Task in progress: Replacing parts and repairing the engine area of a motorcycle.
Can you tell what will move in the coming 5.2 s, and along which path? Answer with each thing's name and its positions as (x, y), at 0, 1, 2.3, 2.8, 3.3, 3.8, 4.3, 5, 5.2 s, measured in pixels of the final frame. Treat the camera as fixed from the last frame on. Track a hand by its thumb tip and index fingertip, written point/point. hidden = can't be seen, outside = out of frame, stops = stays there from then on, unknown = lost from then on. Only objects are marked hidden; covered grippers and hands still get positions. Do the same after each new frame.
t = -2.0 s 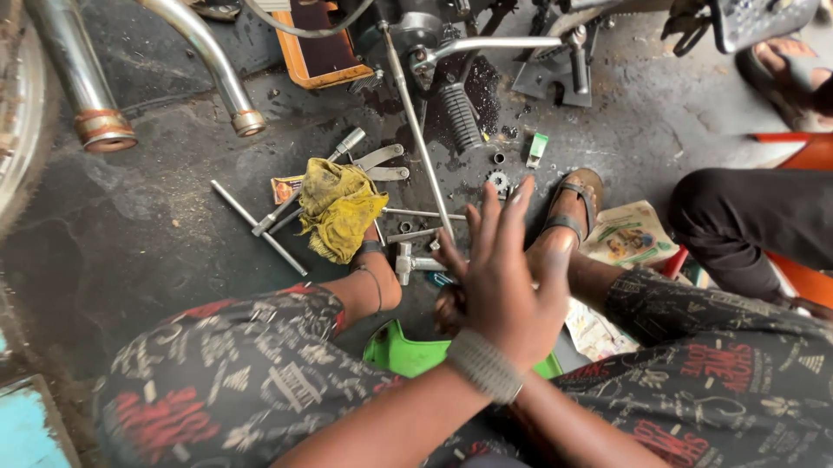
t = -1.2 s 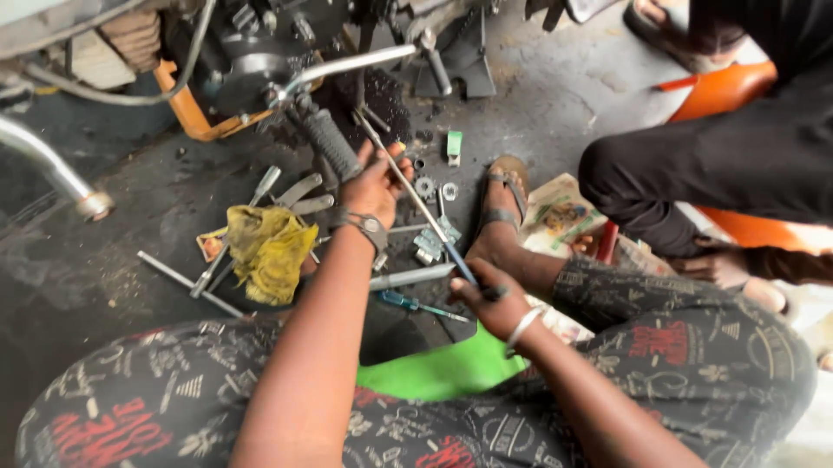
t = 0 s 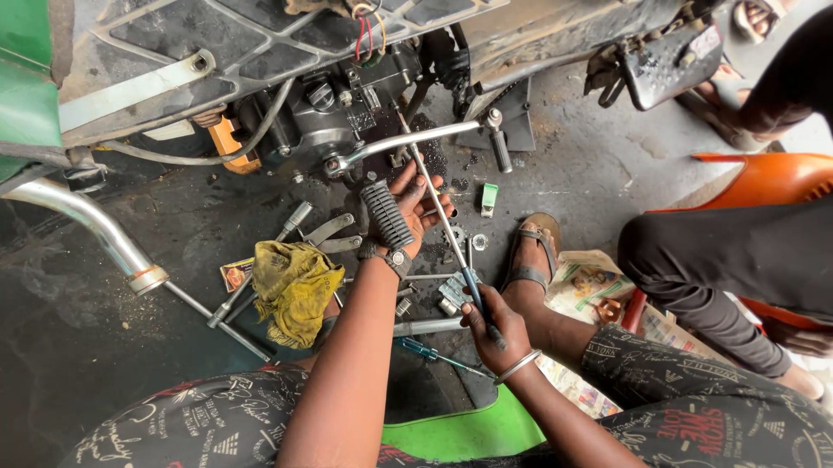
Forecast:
long T-handle socket wrench with dark grip: (445, 224) (456, 221) (455, 215) (448, 214) (448, 216) (453, 214) (463, 217) (460, 206) (461, 204)
left hand: (422, 180)/(421, 159) (473, 235)/(479, 251) (456, 224)/(467, 230) (439, 198)/(439, 175) (438, 197)/(435, 172) (484, 246)/(491, 267) (479, 225)/(485, 243) (485, 239)/(495, 255) (490, 242)/(500, 257)
right hand: (466, 306)/(470, 290) (493, 361)/(492, 318) (490, 299)/(476, 279) (480, 297)/(479, 271) (480, 292)/(483, 267) (529, 275)/(522, 276) (514, 340)/(507, 303) (535, 302)/(518, 323) (514, 321)/(509, 322)

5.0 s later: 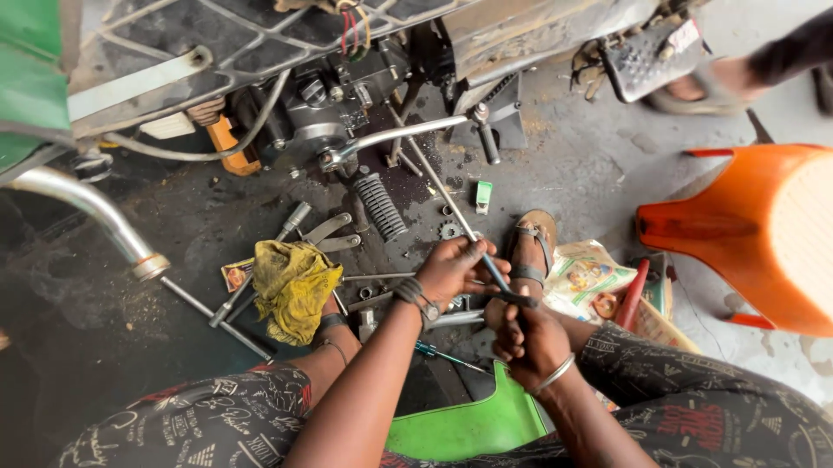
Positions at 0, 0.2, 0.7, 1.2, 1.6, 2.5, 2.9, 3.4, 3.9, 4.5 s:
long T-handle socket wrench with dark grip: (450, 204) (452, 202) (448, 213) (443, 210) (442, 211) (444, 207) (434, 214) (437, 221) (436, 213) (431, 206)
left hand: (476, 235)/(486, 249) (480, 238)/(491, 251) (467, 228)/(475, 247) (456, 215)/(465, 233) (449, 210)/(458, 229) (448, 200)/(458, 219) (434, 193)/(444, 213) (418, 200)/(436, 214) (393, 182)/(386, 194) (391, 197)/(379, 197)
right hand: (527, 296)/(511, 316) (508, 316)/(504, 317) (491, 345)/(483, 324) (504, 332)/(503, 327) (484, 320)/(481, 327) (487, 280)/(468, 261) (508, 283)/(508, 278) (456, 296)/(466, 265) (464, 283)/(471, 261) (462, 278)/(466, 263)

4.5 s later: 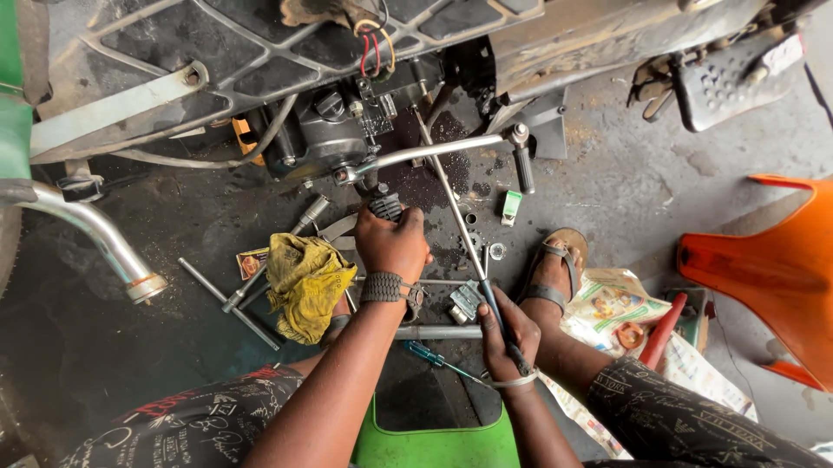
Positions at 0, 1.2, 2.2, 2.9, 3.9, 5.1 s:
long T-handle socket wrench with dark grip: (459, 218) (486, 244) (484, 225) (498, 212) (487, 223) (475, 231)
left hand: (416, 209)/(403, 207) (469, 210)/(462, 176) (478, 202)/(467, 160) (528, 262)/(532, 283) (503, 226)/(509, 254) (488, 236)/(509, 271)
right hand: (482, 304)/(489, 287) (502, 337)/(513, 306) (500, 325)/(512, 298) (538, 322)/(530, 318) (504, 381)/(510, 351) (508, 374)/(513, 370)

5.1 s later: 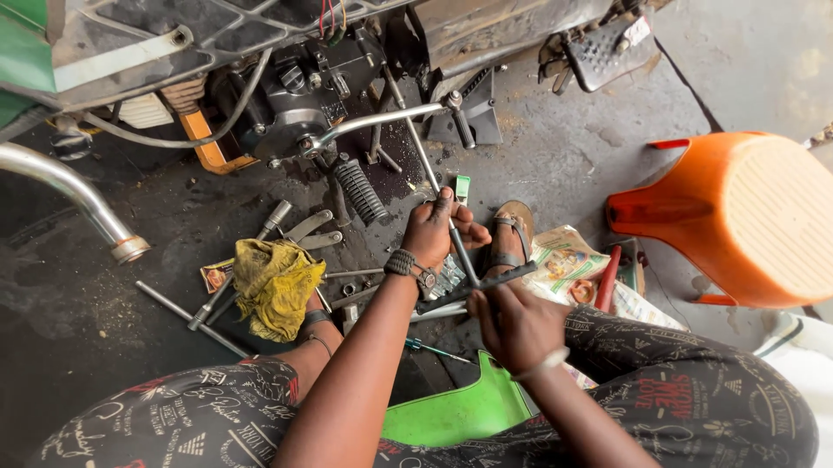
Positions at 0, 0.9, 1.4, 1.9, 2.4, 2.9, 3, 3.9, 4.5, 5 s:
long T-handle socket wrench with dark grip: (433, 182) (439, 177) (440, 171) (434, 161) (434, 167) (437, 171) (438, 170) (449, 204) (456, 210) (444, 191)
left hand: (445, 188)/(466, 216) (387, 121)/(382, 126) (385, 122)/(374, 115) (384, 120)/(373, 110) (385, 119)/(374, 110) (388, 120)/(375, 111) (388, 121)/(376, 110) (379, 126)/(383, 108) (389, 103)/(379, 103) (390, 113)/(381, 111)
right hand: (479, 293)/(482, 294) (467, 253)/(475, 223) (475, 252)/(479, 221) (477, 250)/(478, 219) (471, 246)/(476, 229) (471, 246)/(477, 230) (473, 244)/(478, 228) (489, 279)/(491, 265) (494, 285)/(496, 267) (475, 261)/(479, 244)

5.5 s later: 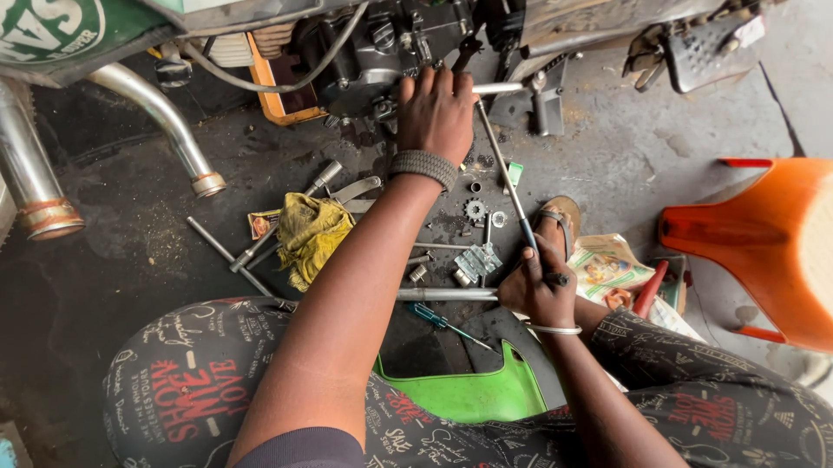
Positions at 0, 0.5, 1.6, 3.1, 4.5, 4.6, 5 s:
long T-handle socket wrench with dark grip: (510, 190) (512, 186) (504, 168) (516, 157) (509, 162) (510, 160) (531, 238)
left hand: (470, 87)/(460, 77) (469, 92)/(469, 80) (489, 110)/(487, 99) (473, 78)/(485, 70) (466, 77)/(485, 82) (472, 71)/(487, 73) (475, 153)/(473, 151)
right hand: (528, 252)/(532, 236) (531, 255)/(531, 240) (524, 261)/(535, 241) (546, 243)/(551, 213) (538, 248)/(546, 225) (532, 249)/(542, 224) (580, 330)/(582, 295)

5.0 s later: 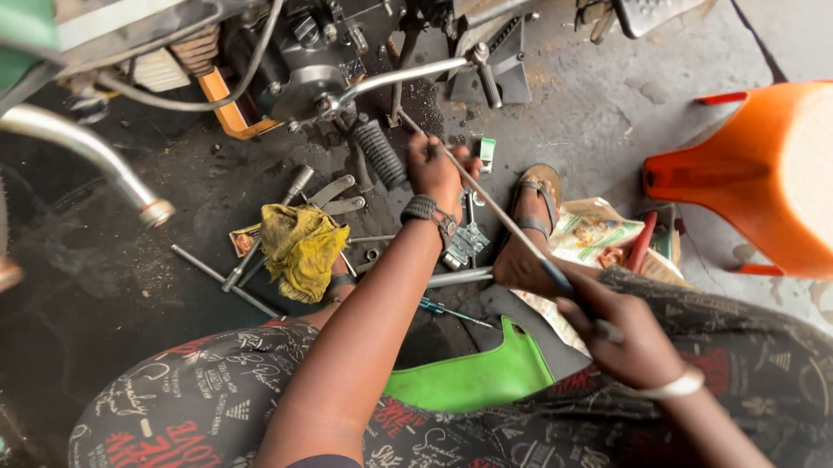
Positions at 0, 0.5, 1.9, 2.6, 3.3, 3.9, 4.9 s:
long T-handle socket wrench with dark grip: (501, 217) (467, 277) (420, 257) (415, 251) (392, 248) (364, 223) (388, 220)
left hand: (437, 139)/(436, 137) (388, 199)/(396, 205) (336, 190)/(351, 195) (321, 172)/(335, 175) (302, 152)/(311, 143) (290, 115)/(299, 105) (385, 253)/(345, 203)
right hand: (557, 303)/(557, 268) (570, 402)/(537, 329) (469, 326)/(469, 297) (470, 332)/(470, 298) (440, 337)/(438, 312) (400, 322)/(401, 300) (400, 317)/(426, 270)

